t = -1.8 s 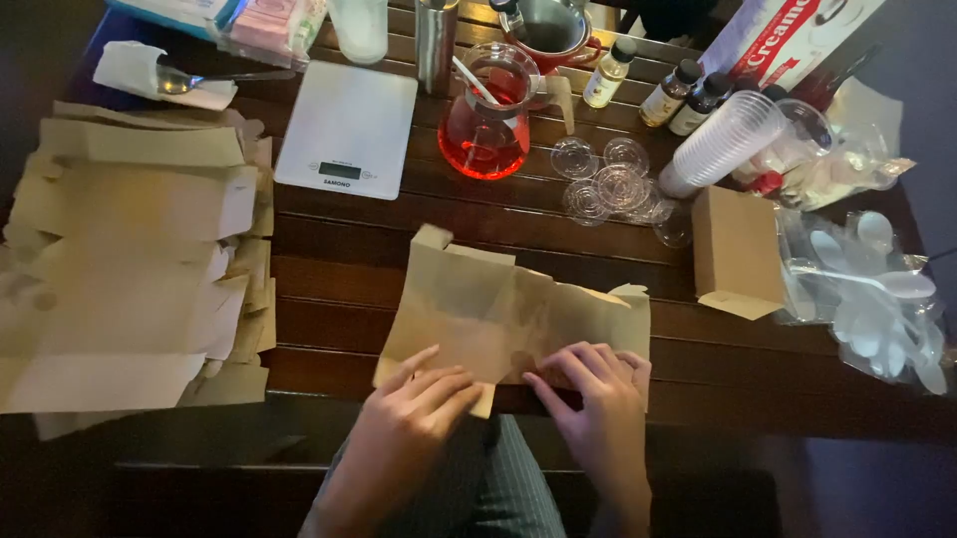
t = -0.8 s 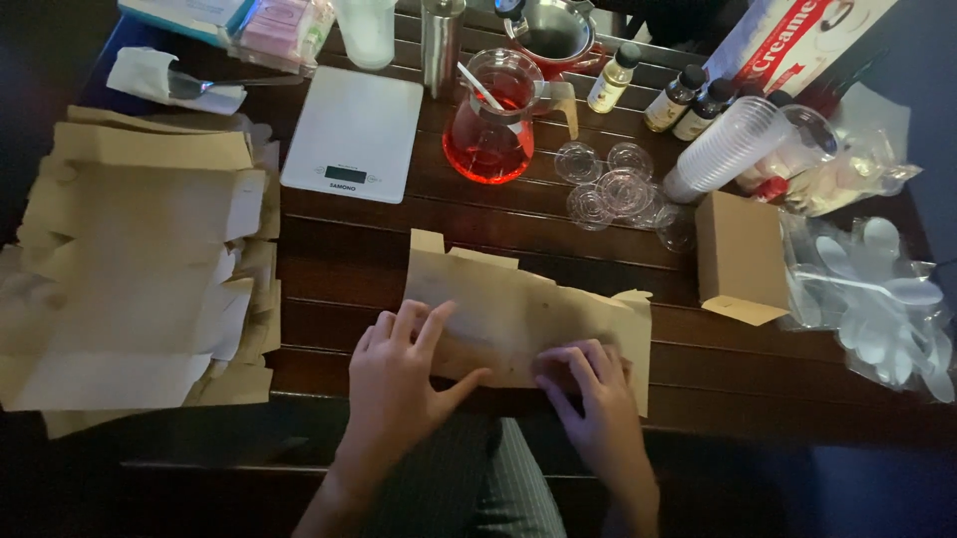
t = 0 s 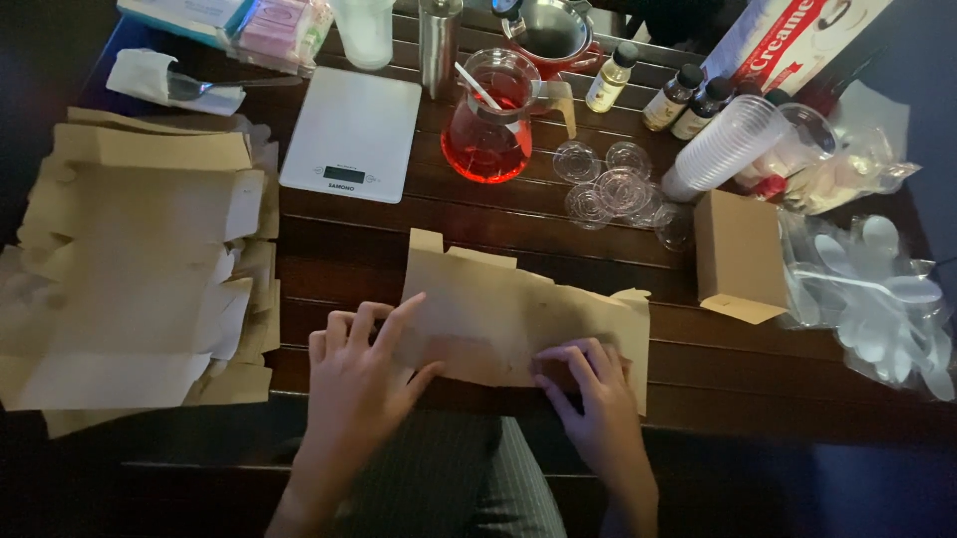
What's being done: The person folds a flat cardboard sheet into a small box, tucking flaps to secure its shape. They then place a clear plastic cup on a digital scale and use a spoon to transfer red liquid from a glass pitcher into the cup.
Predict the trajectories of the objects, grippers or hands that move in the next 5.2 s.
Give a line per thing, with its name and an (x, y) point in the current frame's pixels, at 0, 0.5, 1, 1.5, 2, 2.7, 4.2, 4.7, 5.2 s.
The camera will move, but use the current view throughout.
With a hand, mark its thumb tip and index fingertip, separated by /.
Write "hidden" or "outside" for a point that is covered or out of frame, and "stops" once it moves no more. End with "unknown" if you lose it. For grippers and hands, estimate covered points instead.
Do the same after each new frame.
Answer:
brown cardboard box blank: (523, 324) (522, 325) (524, 326) (524, 323) (521, 322) (515, 313) (454, 187) (454, 193) (444, 241)
left hand: (444, 368)/(416, 298) (436, 407)/(412, 333) (410, 364)/(402, 352) (412, 348)/(391, 301) (377, 343)/(365, 308) (397, 343)/(397, 328) (513, 200)/(528, 225) (532, 223)/(547, 238) (532, 268)/(523, 290)
right hand: (540, 386)/(541, 359) (508, 402)/(481, 364) (504, 392)/(484, 361) (505, 392)/(482, 365) (507, 399)/(529, 337) (513, 375)/(510, 363) (562, 205)/(548, 198) (554, 236)/(560, 222) (554, 263)/(571, 265)

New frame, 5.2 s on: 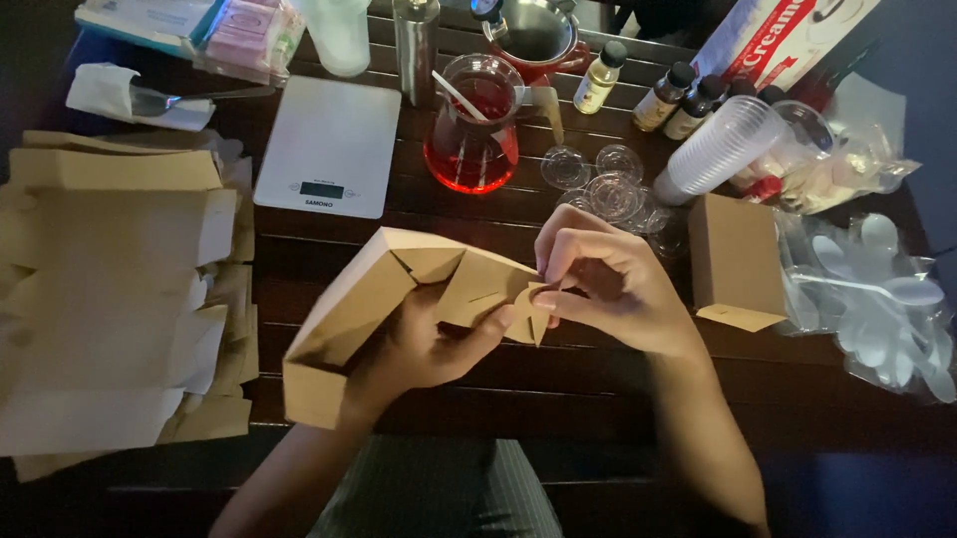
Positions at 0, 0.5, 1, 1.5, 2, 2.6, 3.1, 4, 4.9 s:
brown cardboard box blank: (419, 276) (428, 268) (434, 267) (434, 267) (436, 267) (435, 260) (468, 249) (470, 248) (487, 247)
left hand: (513, 304)/(504, 327) (527, 311)/(493, 337) (537, 314)/(509, 320) (538, 301)/(521, 305) (531, 296)/(520, 306) (512, 294)/(503, 309) (524, 312)/(504, 338) (503, 301)/(505, 274) (507, 314)/(527, 274)
right hand: (537, 297)/(555, 298) (530, 299)/(560, 301) (532, 286)/(564, 283) (529, 273)/(547, 267) (533, 273)/(545, 250) (516, 294)/(525, 273) (502, 344)/(491, 265) (505, 293)/(498, 246) (505, 273)/(519, 239)

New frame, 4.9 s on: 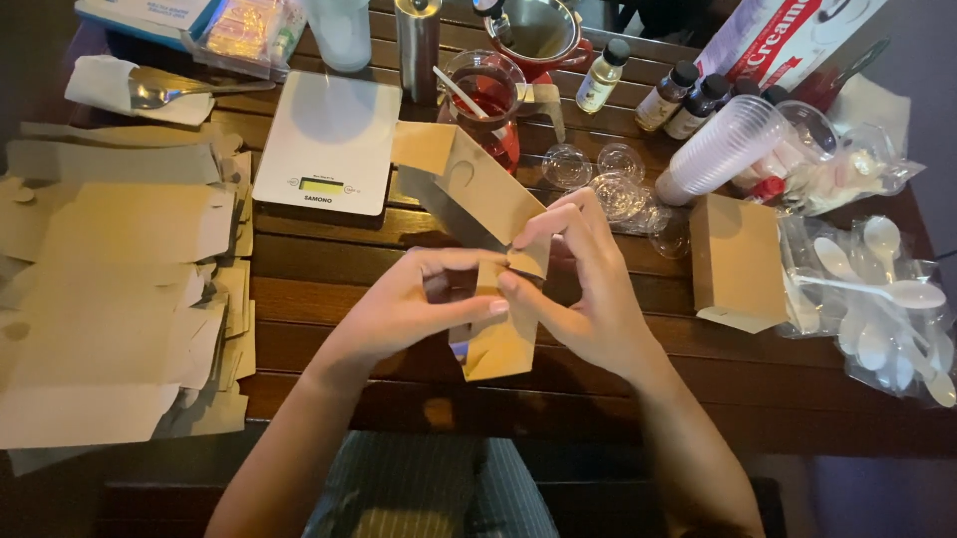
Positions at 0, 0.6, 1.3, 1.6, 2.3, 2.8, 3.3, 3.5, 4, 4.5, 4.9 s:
brown cardboard box blank: (486, 247) (473, 270) (477, 280) (477, 279) (474, 280) (477, 278) (468, 263) (470, 261) (476, 267) (508, 237) (507, 259)
left hand: (505, 315)/(526, 274) (503, 297)/(515, 276) (491, 309)/(500, 292) (488, 312)/(492, 296) (491, 315)/(492, 294) (486, 311)/(483, 290) (457, 261)/(447, 248) (467, 271)/(451, 250) (470, 282)/(453, 257) (522, 401)/(536, 315) (503, 355)/(479, 339)
right hand: (504, 273)/(518, 239) (511, 274)/(493, 286) (537, 286)/(521, 311) (538, 288)/(523, 315) (518, 319)/(511, 321) (505, 327)/(486, 258) (500, 409)/(483, 251) (492, 345)/(487, 250) (500, 349)/(487, 295) (623, 194)/(590, 190) (615, 200)/(556, 178)

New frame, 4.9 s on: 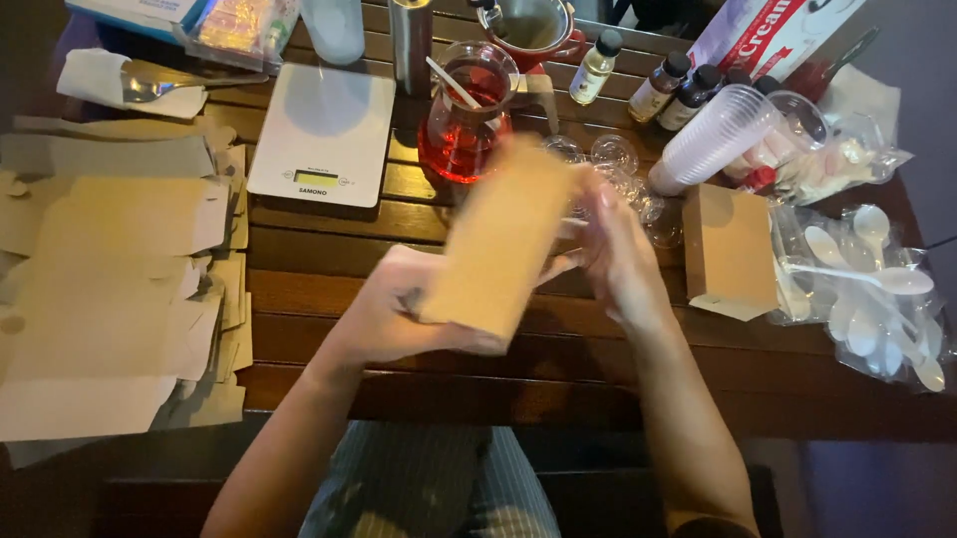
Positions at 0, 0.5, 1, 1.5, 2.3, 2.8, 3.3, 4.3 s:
brown cardboard box blank: (501, 247) (449, 265) (455, 340) (463, 306) (477, 320) (483, 319) (473, 310) (461, 295)
left hand: (498, 341)/(474, 325) (458, 269)/(430, 264) (472, 322)/(475, 277) (485, 262)/(481, 242) (488, 275)/(491, 249) (486, 270)/(485, 238) (492, 280)/(490, 249) (473, 248)/(465, 247)
right hand: (606, 187)/(549, 168) (507, 249)/(517, 180) (503, 350)/(476, 280) (503, 264)/(521, 270) (509, 277)/(549, 290) (498, 271)/(538, 272) (507, 251)/(543, 266) (510, 264)/(512, 236)

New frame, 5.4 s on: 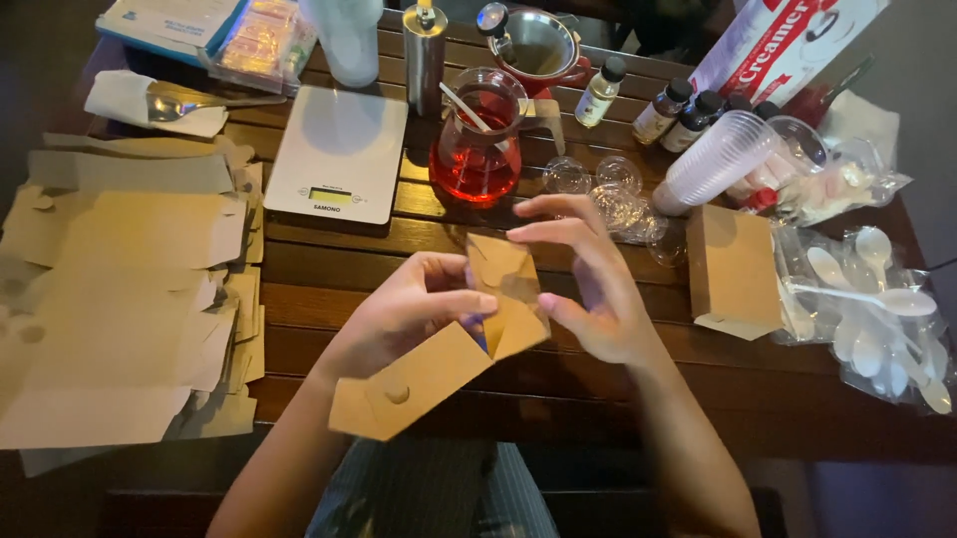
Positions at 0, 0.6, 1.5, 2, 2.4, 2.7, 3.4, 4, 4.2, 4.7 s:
brown cardboard box blank: (464, 332) (463, 338) (464, 334) (458, 333) (458, 336) (459, 337) (461, 331) (536, 199) (521, 164) (537, 319)
left hand: (510, 308)/(495, 305) (496, 307)/(494, 298) (497, 304)/(487, 296) (492, 299)/(485, 289) (485, 294)/(477, 289) (488, 291)/(479, 289) (483, 276)/(522, 250) (392, 197)/(388, 175) (415, 212)/(401, 176) (463, 272)/(482, 252)
right hand: (534, 296)/(512, 240) (520, 278)/(503, 289) (527, 283)/(512, 283) (527, 282)/(512, 284) (522, 280)/(519, 274) (520, 280)/(514, 256) (502, 281)/(510, 211) (640, 193)/(679, 167) (624, 199)/(676, 174) (696, 189)/(635, 201)

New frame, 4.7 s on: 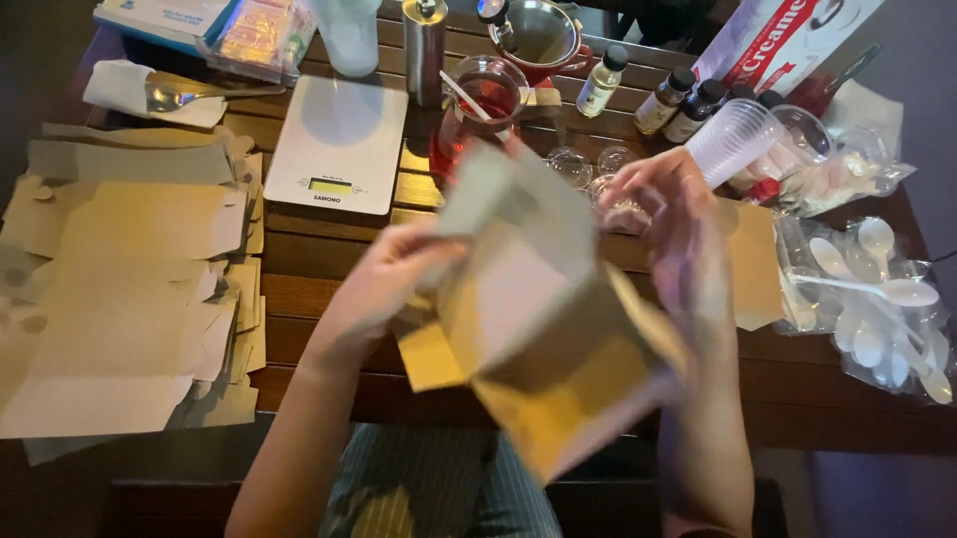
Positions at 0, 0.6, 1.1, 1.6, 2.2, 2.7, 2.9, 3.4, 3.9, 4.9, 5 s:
brown cardboard box blank: (538, 306) (499, 290) (488, 319) (480, 319) (489, 311) (485, 314) (485, 314) (485, 311) (492, 309) (518, 256) (515, 259)
left hand: (464, 260)/(483, 239) (452, 228)/(455, 186) (417, 193)/(496, 249) (453, 214)/(469, 225) (499, 264)/(492, 252) (512, 270)/(506, 261) (513, 270)/(508, 260) (507, 264)/(503, 251) (509, 278)/(519, 242) (442, 213)/(422, 167) (439, 215)/(426, 199)
right hand: (700, 174)/(638, 188) (537, 235)/(525, 190) (523, 257)/(491, 238) (508, 265)/(489, 255) (545, 232)/(548, 222) (523, 251)/(529, 242) (521, 252)/(526, 246) (513, 252)/(524, 245) (528, 245)/(543, 242) (604, 194)/(611, 182) (598, 199)/(605, 180)

